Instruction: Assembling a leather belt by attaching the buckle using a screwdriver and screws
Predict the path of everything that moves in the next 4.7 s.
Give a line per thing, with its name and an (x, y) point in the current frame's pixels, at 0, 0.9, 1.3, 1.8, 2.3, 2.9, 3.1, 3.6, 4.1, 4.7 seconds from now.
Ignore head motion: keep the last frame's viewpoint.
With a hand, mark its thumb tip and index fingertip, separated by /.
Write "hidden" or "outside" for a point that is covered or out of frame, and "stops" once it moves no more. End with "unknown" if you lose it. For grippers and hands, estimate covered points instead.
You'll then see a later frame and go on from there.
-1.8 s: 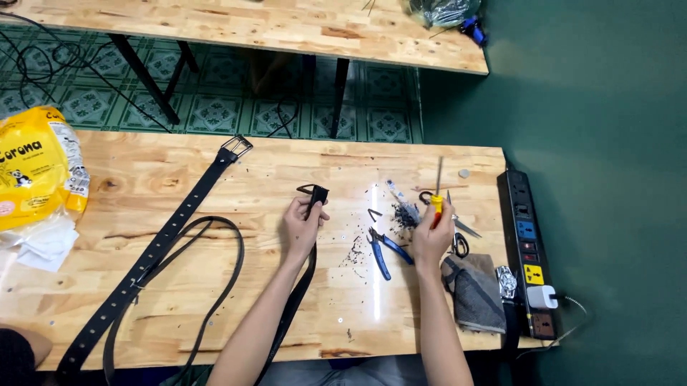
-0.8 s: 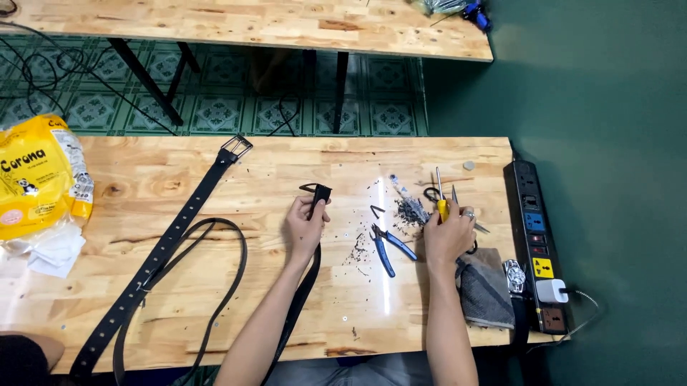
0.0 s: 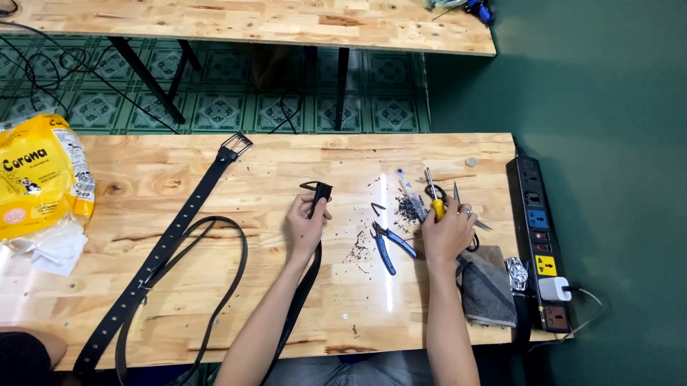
dark belt buckle with black tab: (320, 190) (354, 203) (357, 204) (362, 206) (361, 205) (362, 205) (361, 204) (345, 198) stops
left hand: (323, 199)/(322, 199) (354, 217)/(355, 215) (356, 217)/(358, 215) (357, 219)/(359, 217) (356, 219)/(359, 217) (355, 219)/(359, 218) (356, 218)/(360, 217) (339, 208)/(344, 210) stops
right hand: (432, 215)/(447, 203) (358, 218)/(359, 214) (360, 218)/(359, 217) (362, 220)/(364, 220) (360, 219)/(362, 222) (360, 219)/(362, 220) (362, 219)/(362, 222) (372, 219)/(373, 220) (375, 215)/(372, 214) (384, 208)/(382, 208)

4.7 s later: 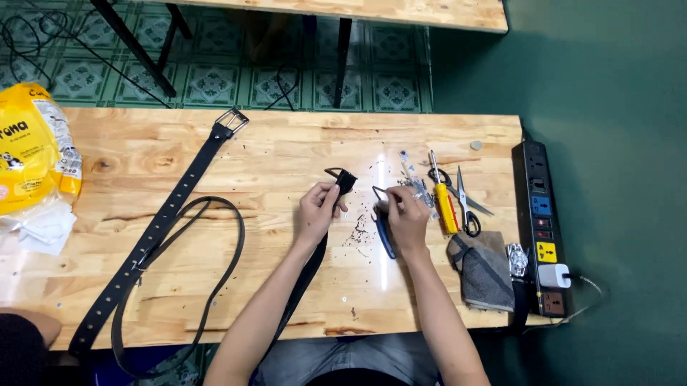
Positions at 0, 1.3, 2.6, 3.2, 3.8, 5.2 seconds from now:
dark belt buckle with black tab: (343, 179) (343, 178) (343, 178) (345, 178) (363, 195) (366, 198)
left hand: (338, 185)/(343, 189) (337, 185)/(342, 188) (338, 186)/(343, 189) (340, 186)/(344, 190) (351, 198)/(360, 198) (360, 211)/(370, 208)
right hand: (389, 189)/(387, 190) (386, 198)/(383, 198) (395, 205)/(384, 197) (393, 201)/(384, 198) (383, 196)/(375, 186) (377, 198)/(377, 189)

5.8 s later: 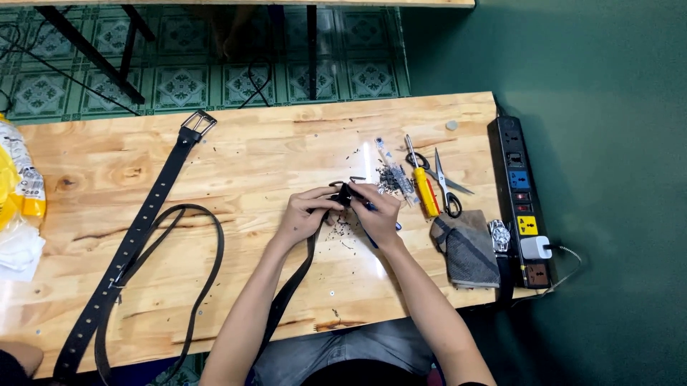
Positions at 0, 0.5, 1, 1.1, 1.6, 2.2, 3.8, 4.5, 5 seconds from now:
dark belt buckle with black tab: (342, 192) (345, 192) (344, 195) (352, 187) (360, 187) (357, 190) (362, 191) (342, 192) (331, 190)
left hand: (331, 203)/(340, 210) (336, 205)/(348, 194) (333, 208)/(342, 210) (334, 208)/(342, 210) (302, 187)/(298, 178) (296, 219)/(320, 223) outside (339, 204)/(337, 196) (327, 199)/(326, 193)
right hand: (353, 195)/(349, 186) (356, 195)/(351, 185) (353, 197)/(348, 188) (362, 191)/(359, 181) (370, 187)/(369, 182) (363, 196)/(362, 190) (369, 192)/(367, 184) (354, 195)/(353, 190) (335, 206)/(335, 193)

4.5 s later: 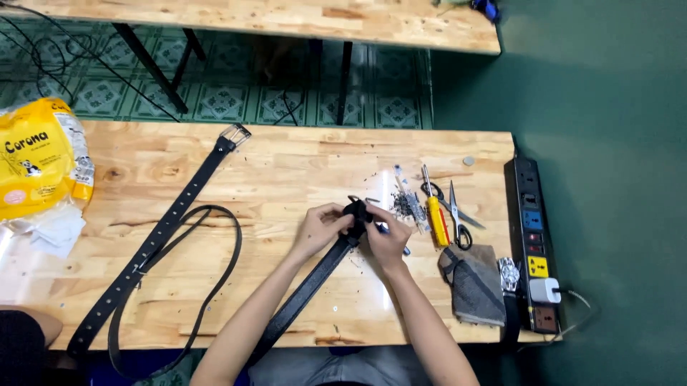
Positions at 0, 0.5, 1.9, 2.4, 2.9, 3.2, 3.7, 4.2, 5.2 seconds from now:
dark belt buckle with black tab: (356, 208) (347, 205) (347, 204) (347, 204) (345, 201) (346, 200) (341, 198) (338, 199) (335, 202)
left hand: (353, 220)/(352, 212) (342, 214)/(342, 209) (340, 209)/(342, 206) (340, 211)/(342, 211) (342, 209)/(344, 211) (341, 209)/(343, 210) (344, 214)/(344, 208) (343, 213)/(344, 211) (339, 211)/(337, 209)
right hand: (367, 212)/(367, 206) (348, 220)/(350, 208) (342, 215)/(344, 208) (341, 216)/(341, 210) (343, 215)/(348, 207) (342, 215)/(347, 207) (348, 212)/(347, 205) stops

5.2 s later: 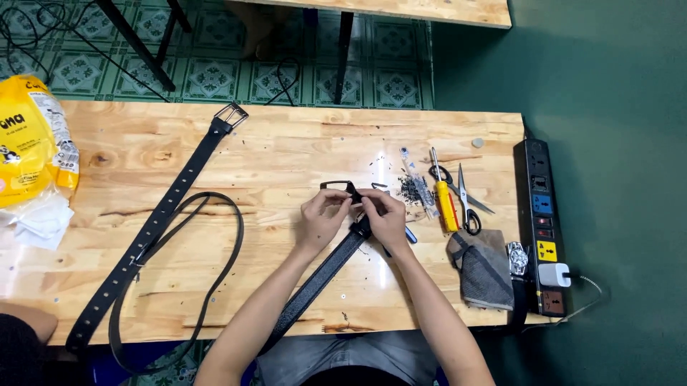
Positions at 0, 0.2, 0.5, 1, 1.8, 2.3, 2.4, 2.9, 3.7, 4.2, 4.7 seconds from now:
right hand: (362, 198)/(357, 192) (365, 196)/(360, 192) (362, 197)/(358, 193) (360, 201)/(360, 193) (352, 203)/(352, 196) (361, 199)/(361, 196) (361, 200)/(361, 196) (354, 203)/(354, 198) (357, 202)/(358, 195) (351, 206)/(354, 196) (358, 202)/(358, 196)

